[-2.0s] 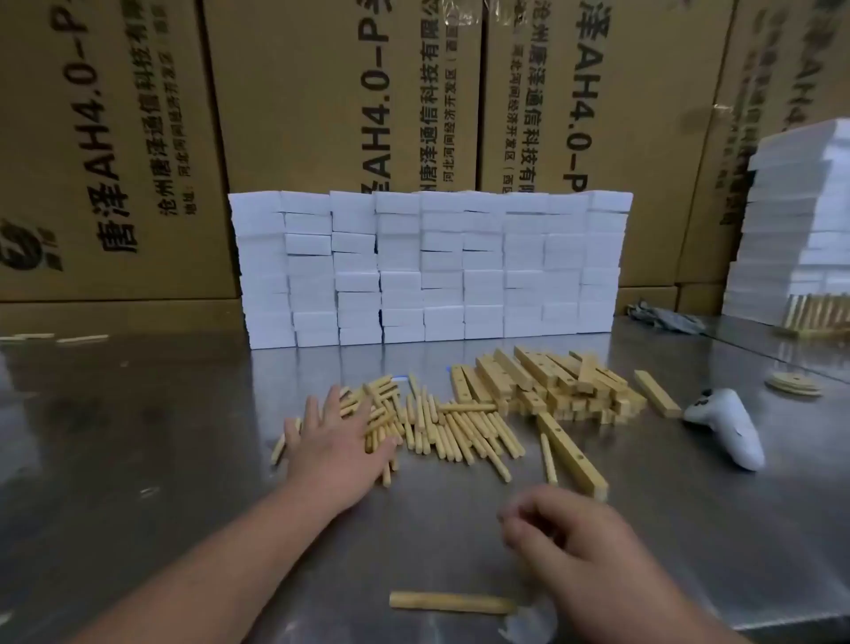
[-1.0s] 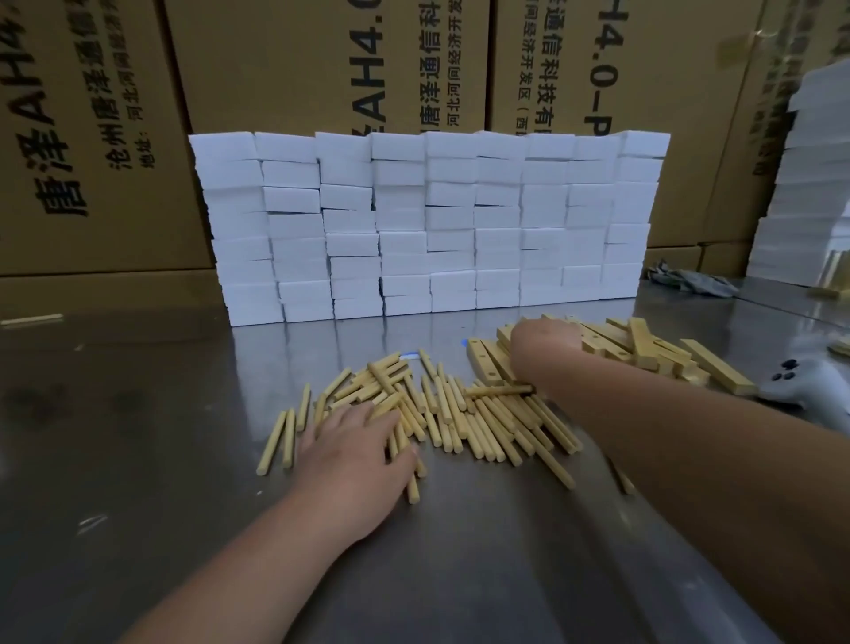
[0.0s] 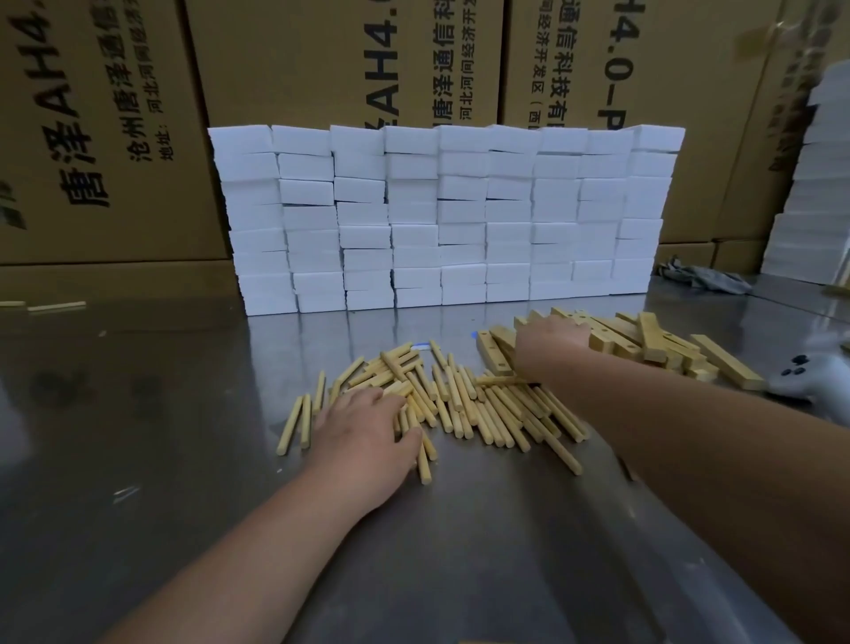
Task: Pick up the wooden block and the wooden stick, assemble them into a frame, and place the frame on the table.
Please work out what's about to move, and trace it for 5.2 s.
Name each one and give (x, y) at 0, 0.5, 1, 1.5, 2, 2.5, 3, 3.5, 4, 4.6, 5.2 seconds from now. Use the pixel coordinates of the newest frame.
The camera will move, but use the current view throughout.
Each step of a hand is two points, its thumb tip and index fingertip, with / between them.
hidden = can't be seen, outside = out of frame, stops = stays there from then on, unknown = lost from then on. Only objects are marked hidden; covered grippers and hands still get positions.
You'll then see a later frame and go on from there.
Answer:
wooden block with three holes: hidden (417, 351) (452, 372) (463, 390) (449, 403) (452, 411) (455, 411) (455, 412) (459, 409) (469, 416) (470, 419)
round wooden stick: hidden (392, 398) (389, 405) (380, 363) (375, 378) (369, 376) (374, 375) (377, 377) (377, 371) (390, 378) (394, 382)
left hand: (418, 415)/(406, 383) (382, 407)/(384, 394) (366, 402)/(369, 405) (331, 359)/(352, 366) (322, 359)/(344, 382) (340, 359)/(355, 374) (353, 369)/(368, 378) (357, 369)/(372, 377) (366, 365)/(375, 367) (380, 373)/(392, 375) (377, 370)/(383, 408)
right hand: (534, 351)/(536, 345) (450, 362)/(428, 361) (467, 381)/(439, 384) (473, 397)/(443, 385) (443, 387)/(429, 400) (441, 398)/(434, 399) (444, 401)/(437, 401) (444, 399)/(438, 403) (452, 402)/(431, 397) (439, 395)/(427, 373) (440, 401)/(427, 366)

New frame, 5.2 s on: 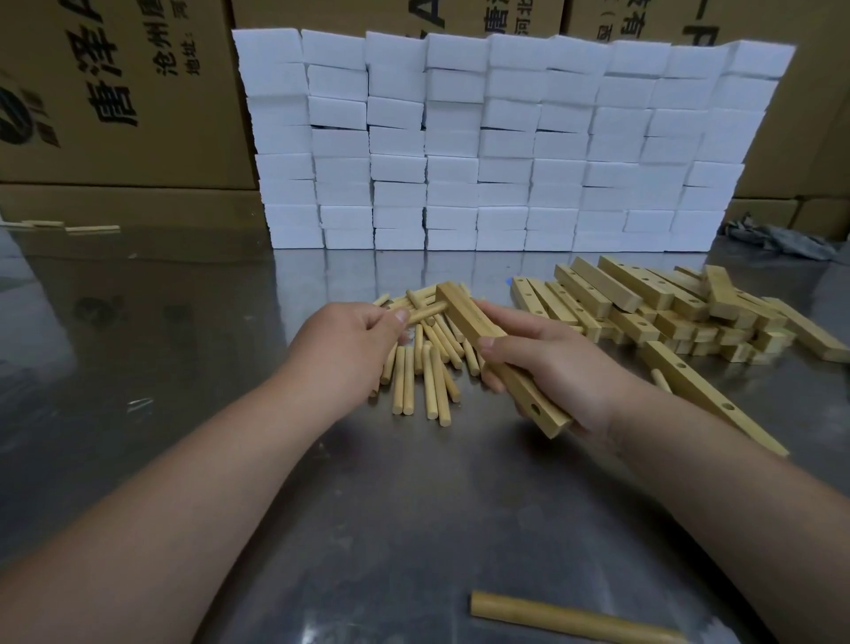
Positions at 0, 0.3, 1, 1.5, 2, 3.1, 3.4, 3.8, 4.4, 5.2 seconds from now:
wooden block with three holes: (503, 359) (537, 336) (515, 322) (515, 318) (512, 319) (509, 320) (510, 320) (511, 318) (496, 319) (495, 312)
round wooden stick: (420, 315) (491, 261) (487, 240) (476, 234) (467, 241) (434, 257) (433, 257) (433, 255) (413, 266) (411, 271)
round wooden stick: hidden hidden hidden (430, 369) (424, 360) (451, 319) (453, 321) (454, 321) (448, 326) (459, 329)
left hand: (402, 300)/(406, 341) (381, 303)/(379, 293) (467, 399)/(431, 380) (442, 376)/(417, 369) (410, 362)/(404, 372) (434, 318)/(451, 317) (437, 320)/(455, 326) (441, 317)/(460, 325) (447, 320)/(463, 310) (437, 323)/(456, 345)
right hand: (470, 337)/(459, 296) (526, 301)/(513, 316) (525, 316)/(512, 284) (524, 316)/(520, 278) (521, 315)/(519, 281) (520, 296)/(495, 267) (521, 294)/(499, 265) (518, 296)/(493, 268) (500, 300)/(481, 267) (500, 303)/(485, 269)

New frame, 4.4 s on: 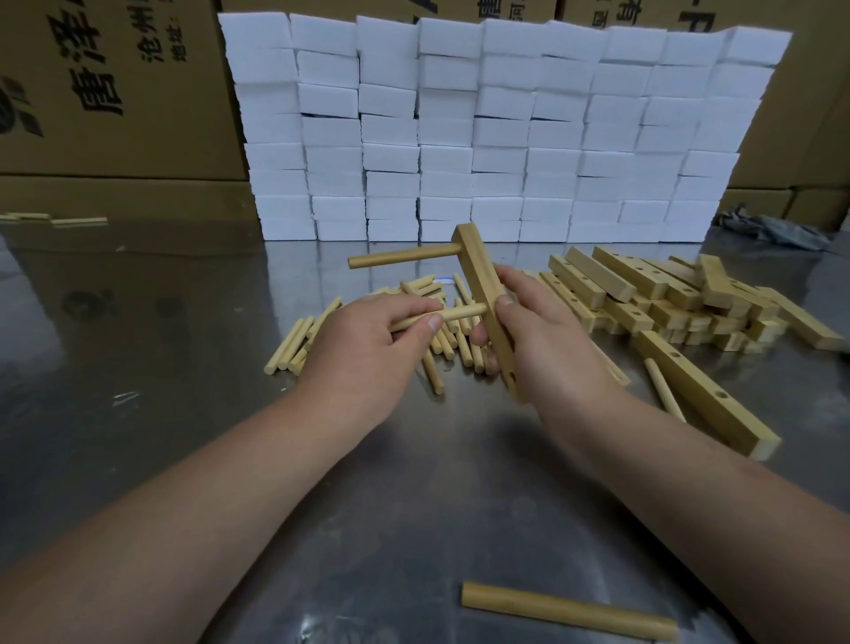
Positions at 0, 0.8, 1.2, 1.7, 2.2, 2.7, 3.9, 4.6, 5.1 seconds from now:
wooden block with three holes: (489, 308) (488, 301) (544, 298) (543, 308) (544, 309) (543, 303) (526, 295) (536, 296) (514, 312)
round wooden stick: (404, 255) (402, 260) (492, 219) (501, 224) (498, 227) (485, 228) (458, 221) (475, 219) (497, 204)
round wooden stick: (440, 316) (451, 319) (487, 271) (495, 265) (493, 269) (484, 274) (462, 280) (472, 272) (492, 242)
round wooden stick: hidden hidden hidden hidden (436, 298) (487, 340) (477, 354) (477, 341) (485, 293)
left hand: (438, 309)/(455, 299) (429, 313)/(448, 335) (392, 302)/(399, 318) (390, 357)/(371, 368) (423, 309)/(412, 317) (452, 338)/(475, 324) (473, 347)/(485, 363) (439, 288)/(444, 300) (518, 362)/(512, 355)
right hand: (493, 289)/(474, 256) (493, 292)/(477, 257) (556, 287)/(522, 285) (551, 291)/(523, 300) (548, 292)/(518, 300) (547, 292)/(523, 283) (529, 287)/(514, 261) (538, 284)/(528, 267) (505, 300)/(468, 307)

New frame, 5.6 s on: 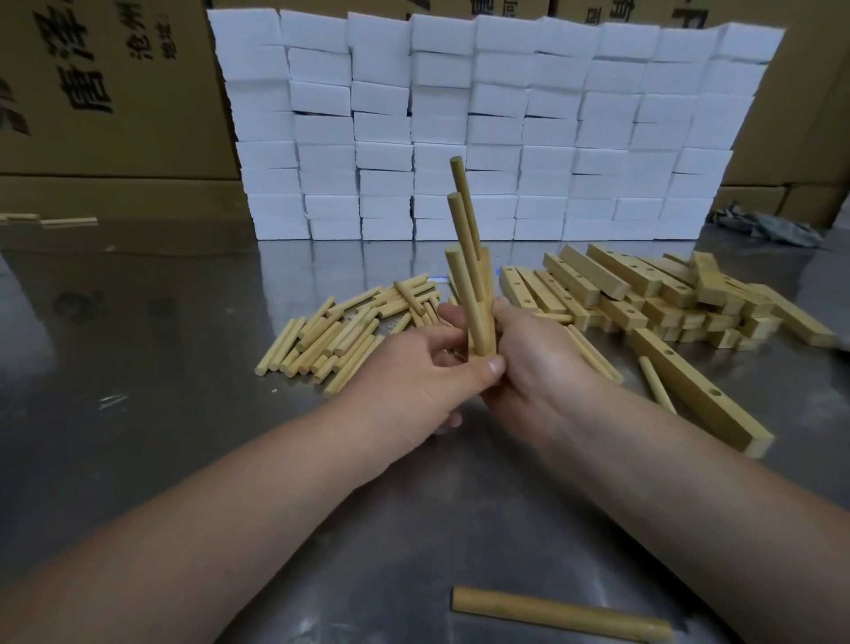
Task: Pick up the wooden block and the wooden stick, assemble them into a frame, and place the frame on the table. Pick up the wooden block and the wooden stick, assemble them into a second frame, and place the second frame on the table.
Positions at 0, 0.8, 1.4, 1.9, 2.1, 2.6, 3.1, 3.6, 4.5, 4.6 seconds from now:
wooden block with three holes: (483, 308) (469, 303) (251, 258) (249, 301) (255, 306) stops
round wooden stick: (466, 206) (529, 212) (274, 197) (267, 247) stops
round wooden stick: (466, 247) (466, 237) (243, 213) (244, 261) stops
round wooden stick: (469, 300) (394, 267) (207, 234) (212, 279) stops
wooden block with three holes: (701, 390) (701, 390) (701, 390) (701, 390) (701, 390) (701, 390) hidden hidden (595, 275) (586, 275)
round wooden stick: hidden hidden hidden hidden hidden hidden (311, 304) (323, 309) (376, 296) (381, 297)
left hand: (501, 355)/(504, 338) (432, 316)/(428, 321) (247, 278)/(235, 301) (240, 313)/(187, 324) (256, 325)/(261, 343) (290, 337)/(280, 366) (318, 300)/(318, 334) (325, 306)/(328, 322) (381, 294)/(402, 311) (381, 295)/(406, 294)
right hand: (489, 297)/(447, 316) (473, 303)/(447, 297) (452, 311)/(441, 306) (448, 321)/(434, 325) (451, 315)/(438, 322) (534, 295)/(521, 291) (578, 321)/(554, 307) (607, 313)/(591, 309) (590, 210)/(599, 166) (598, 213)/(619, 161)

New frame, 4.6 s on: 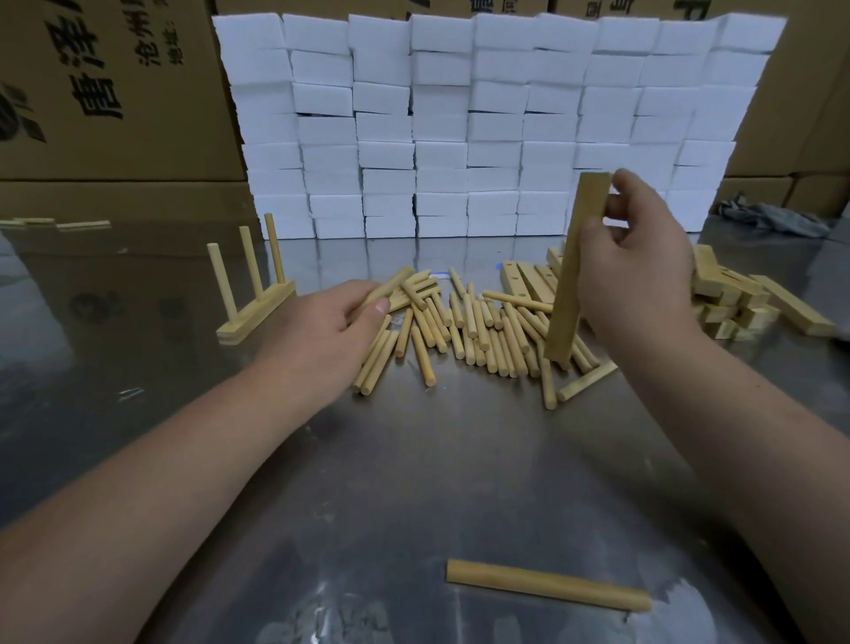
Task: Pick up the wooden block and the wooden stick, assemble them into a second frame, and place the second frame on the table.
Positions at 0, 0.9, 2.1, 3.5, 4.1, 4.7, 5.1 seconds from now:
wooden block with three holes: (575, 268) (504, 354) (508, 364) (506, 376) (494, 368) stops
round wooden stick: (381, 292) (421, 302) (410, 311) (423, 329) (427, 306) (412, 312) (418, 312)
left hand: (381, 291)/(405, 289) (412, 309)/(428, 293) (419, 318)/(431, 307) (411, 318)/(420, 341) (400, 295)/(405, 303) (410, 305)/(415, 318) (416, 311)/(427, 320)
right hand: (589, 208)/(610, 157) (475, 272)/(440, 290) (464, 287)/(436, 274) (452, 314)/(432, 299) (483, 300)/(461, 281) (472, 296)/(452, 268) (468, 291)/(447, 270)

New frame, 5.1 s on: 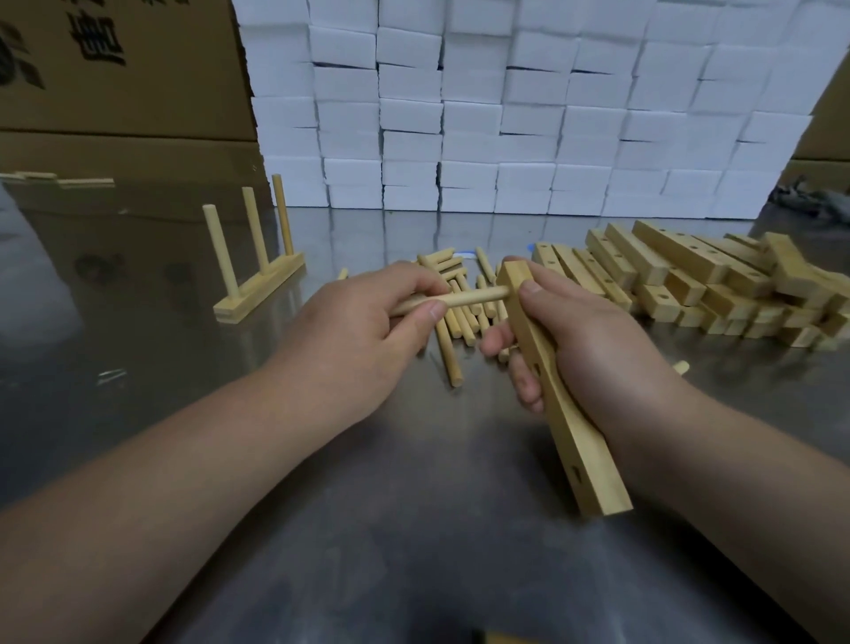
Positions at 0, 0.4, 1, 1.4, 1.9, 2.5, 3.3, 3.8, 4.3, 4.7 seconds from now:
wooden block with three holes: (562, 389) (563, 390) (604, 326) (602, 322) (607, 321) (570, 346) (565, 352) (567, 357) (563, 365) (508, 292)
round wooden stick: (450, 300) (460, 297) (530, 224) (535, 219) (529, 230) (481, 250) (466, 257) (470, 256) (459, 269) (406, 219)
darker round wooden stick: outside outside outside (576, 569) (480, 325) (493, 333) (495, 342) (494, 345) (502, 356) (440, 293)
right hand: (511, 276)/(486, 249) (513, 271)/(492, 250) (601, 230)/(575, 245) (609, 229)/(582, 230) (606, 230)/(576, 232) (561, 245)/(533, 243) (553, 241)/(522, 244) (550, 247)/(522, 263) (536, 257)/(512, 286) (501, 281)/(478, 306)

